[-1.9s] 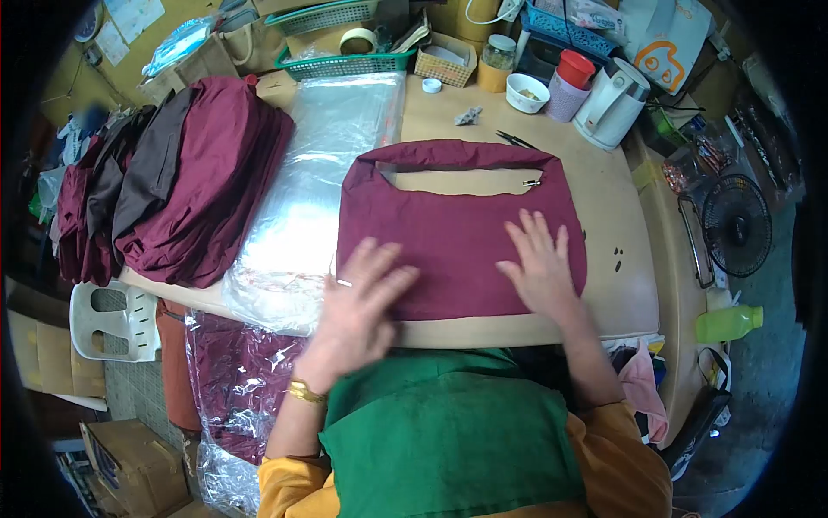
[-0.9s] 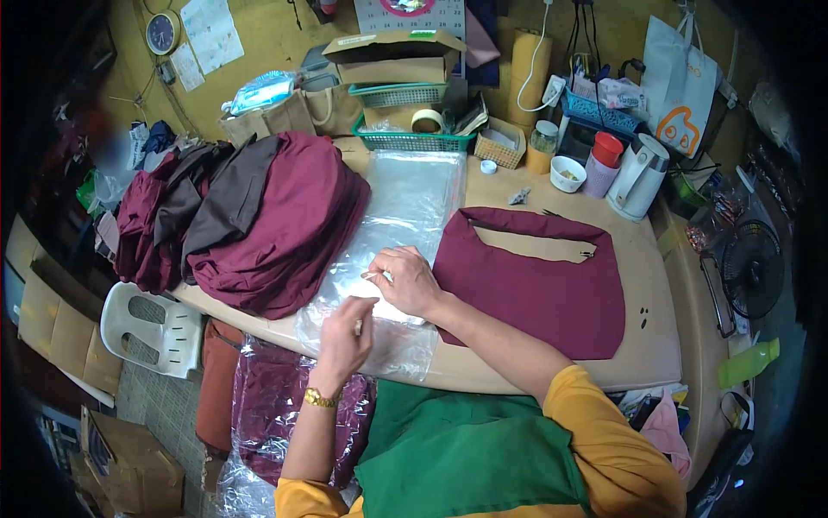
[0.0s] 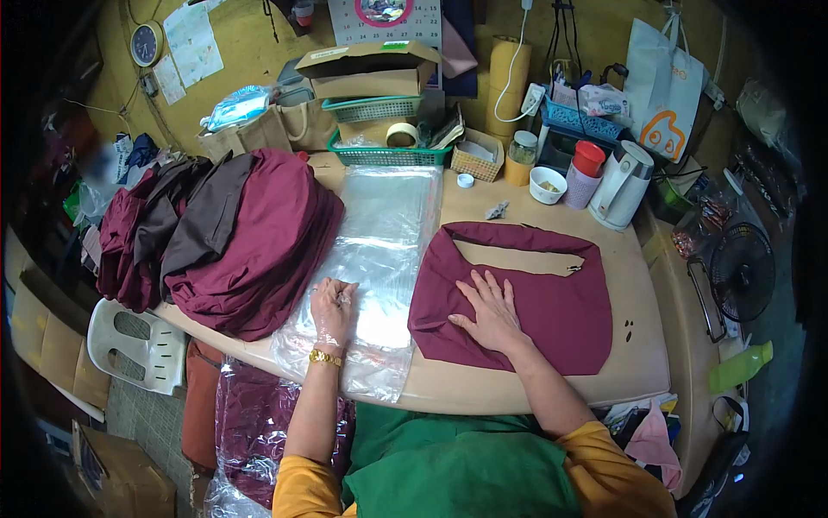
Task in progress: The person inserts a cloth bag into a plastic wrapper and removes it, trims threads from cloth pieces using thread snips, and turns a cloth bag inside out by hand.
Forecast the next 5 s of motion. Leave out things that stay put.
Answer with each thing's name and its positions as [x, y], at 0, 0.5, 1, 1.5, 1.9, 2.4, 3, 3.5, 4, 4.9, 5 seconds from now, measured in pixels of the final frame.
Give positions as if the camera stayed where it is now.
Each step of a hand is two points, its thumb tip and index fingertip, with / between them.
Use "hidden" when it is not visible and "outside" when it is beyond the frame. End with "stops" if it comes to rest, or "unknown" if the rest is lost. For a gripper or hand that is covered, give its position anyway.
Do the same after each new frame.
clear plastic wrapper: [362, 304] [361, 309] [354, 311] [352, 312] [350, 316] [347, 320] [348, 323] [321, 344] [211, 430] [423, 393] [429, 398]
left hand: [351, 288]/[347, 291] [344, 298]/[335, 288] [316, 316]/[311, 295] [298, 311]/[299, 307] [294, 311]/[301, 303] [301, 343]/[299, 335] [317, 341]/[318, 345] [257, 383]/[269, 390] [194, 457]/[192, 443] [474, 356]/[456, 362] [479, 361]/[467, 365]

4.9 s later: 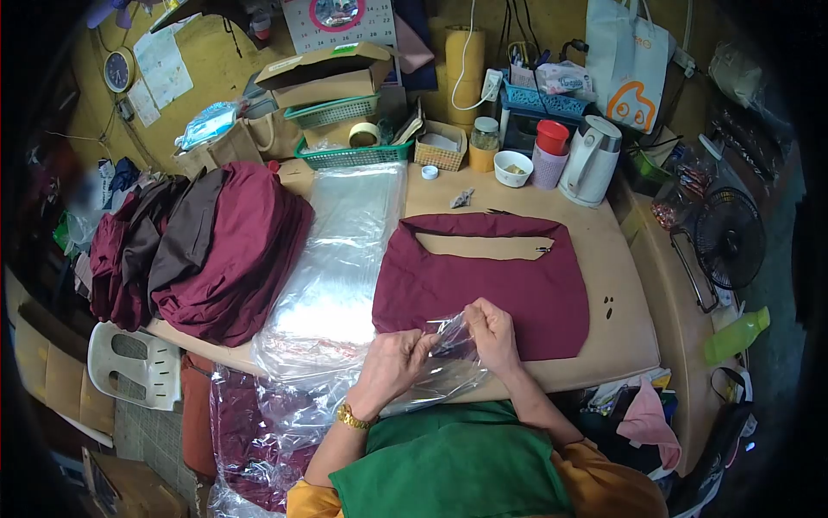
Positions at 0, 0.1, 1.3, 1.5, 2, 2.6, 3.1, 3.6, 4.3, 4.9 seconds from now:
clear plastic wrapper: [388, 382] [394, 387] [416, 389] [420, 391] [476, 373] [437, 366] [458, 365] [407, 370] [427, 348] [397, 362]
left hand: [435, 343]/[417, 349] [440, 348]/[430, 352] [443, 348]/[435, 339] [443, 326]/[436, 324] [422, 426]/[440, 390] [335, 376]/[348, 367] [364, 376]/[363, 381] [294, 310]/[309, 315] [336, 350]/[345, 351] [259, 311]/[282, 308]
right hand: [462, 310]/[463, 317] [462, 305]/[463, 308] [485, 314]/[489, 313] [478, 311]/[478, 326] [587, 273]/[579, 283] [577, 289]/[575, 304] [592, 295]/[574, 313] [517, 390]/[517, 383] [561, 291]/[556, 317] [502, 384]/[502, 390]

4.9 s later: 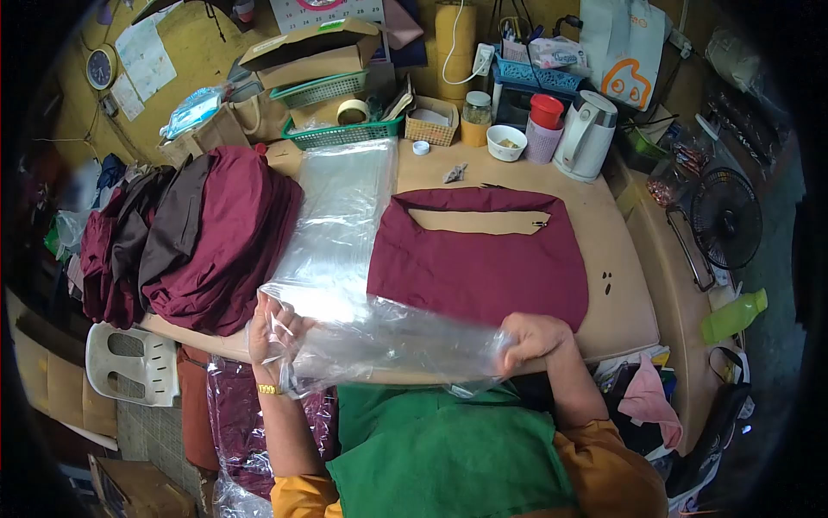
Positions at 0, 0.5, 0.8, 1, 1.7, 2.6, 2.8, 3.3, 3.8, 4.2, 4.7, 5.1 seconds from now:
maroon cloth shoulder bag: [476, 271] [476, 271] [476, 271] [476, 271] [476, 271] [476, 271] [476, 271] [476, 271] [462, 281] [493, 281] [514, 294] [480, 297]
clear plastic wrapper: [395, 343] [452, 281] [458, 249] [473, 255] [435, 259] [385, 372] [400, 385] [413, 386] [261, 233] [382, 200] [414, 231] [394, 256]
left hand: [250, 296]/[273, 292] [312, 310]/[323, 294] [342, 247]/[342, 222] [439, 291]/[427, 264] [383, 303]/[367, 277] [244, 343]/[243, 274] [291, 384]/[292, 362] [269, 398]/[285, 365] [255, 293]/[235, 285] [457, 283]/[420, 265] [463, 339]/[450, 302] [374, 375]/[372, 354]
right hand: [504, 363]/[504, 368] [605, 206]/[589, 231] [576, 223]/[572, 217] [525, 299]/[522, 266] [523, 299]/[541, 263] [536, 384]/[506, 369] [526, 381]/[507, 371] [563, 359]/[555, 354] [518, 321]/[507, 280] [549, 363]/[534, 336] [513, 272]/[510, 272] [461, 259]/[462, 246]

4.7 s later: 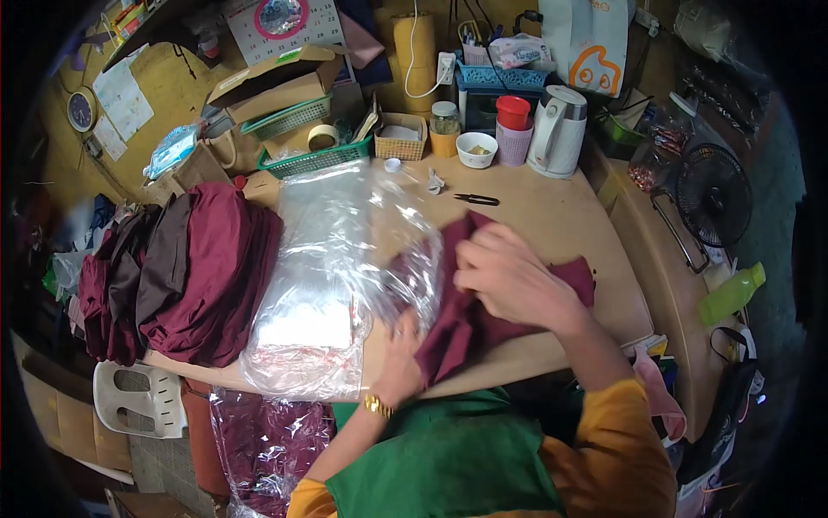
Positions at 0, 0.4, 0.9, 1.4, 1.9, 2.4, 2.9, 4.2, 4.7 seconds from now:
maroon cloth shoulder bag: [476, 311] [455, 312] [472, 314] [482, 316] [429, 344] [356, 258] [435, 235] [451, 294] [479, 278]
clear plastic wrapper: [386, 253] [367, 280] [372, 260] [322, 247] [341, 226] [323, 228] [440, 256] [482, 314] [492, 296]
left hand: [445, 354]/[428, 319] [357, 396]/[354, 376] [327, 301]/[325, 281] [248, 278]/[246, 253] [335, 299]/[362, 275] [340, 311]/[355, 286] [373, 355]/[352, 296] [555, 309]/[560, 292] [448, 377]/[454, 363]
right hand: [478, 287]/[474, 288] [435, 275]/[435, 262] [467, 281]/[470, 268] [469, 287]/[469, 262] [428, 316]/[408, 310] [390, 222]/[376, 213] [427, 187]/[425, 162] [413, 261]/[422, 222] [422, 293]/[414, 263]

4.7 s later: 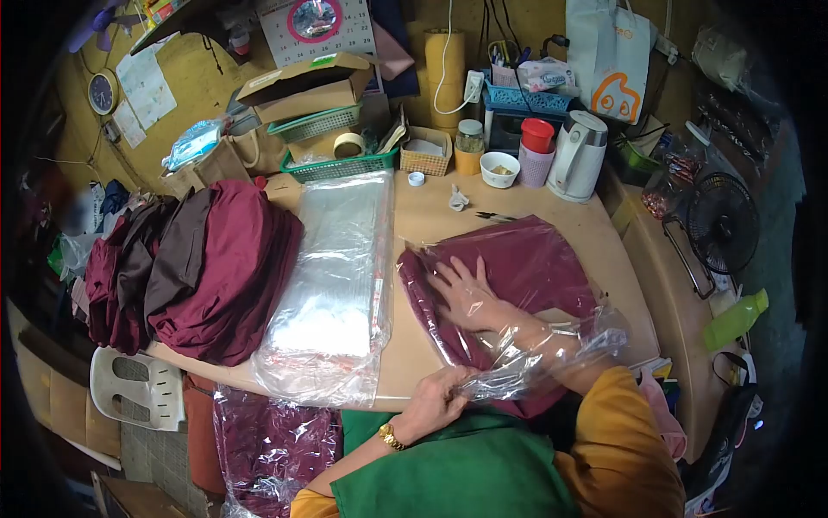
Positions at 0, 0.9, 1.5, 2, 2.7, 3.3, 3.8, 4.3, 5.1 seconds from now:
maroon cloth shoulder bag: [498, 295] [481, 315] [473, 312] [479, 305] [332, 254] [328, 271] [366, 332] stops
clear plastic wrapper: [511, 313] [501, 324] [495, 317] [500, 314] [372, 256] [373, 262] [423, 336] [430, 315] [414, 320]
left hand: [466, 390]/[473, 376] [391, 309]/[375, 289] [400, 334]/[365, 303] [406, 322]/[385, 322] [281, 316]/[286, 334] [286, 359]/[292, 360] [291, 332]/[266, 300] [347, 297]/[323, 271] [348, 296]/[324, 272]
right hand: [442, 307]/[436, 277] [471, 271]/[489, 243] [434, 277]/[440, 237] [561, 365]/[548, 349] [540, 228]/[534, 235] [493, 207]/[485, 211] [554, 274]/[559, 236] [528, 225]/[528, 226] [490, 303]/[482, 310]

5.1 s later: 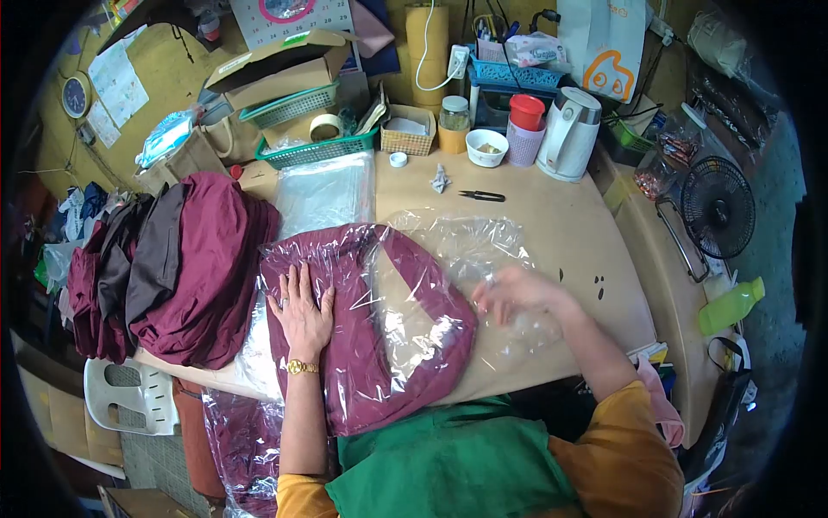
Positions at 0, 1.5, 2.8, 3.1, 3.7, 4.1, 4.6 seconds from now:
clear plastic wrapper: [401, 315] [397, 320] [391, 318] [386, 325] [380, 330] stops
right hand: [482, 293]/[474, 299] [469, 297]/[449, 298] [442, 335]/[433, 289] [468, 305]/[470, 290] [452, 316]/[444, 313] [457, 317]/[473, 328] [456, 320]/[477, 334]

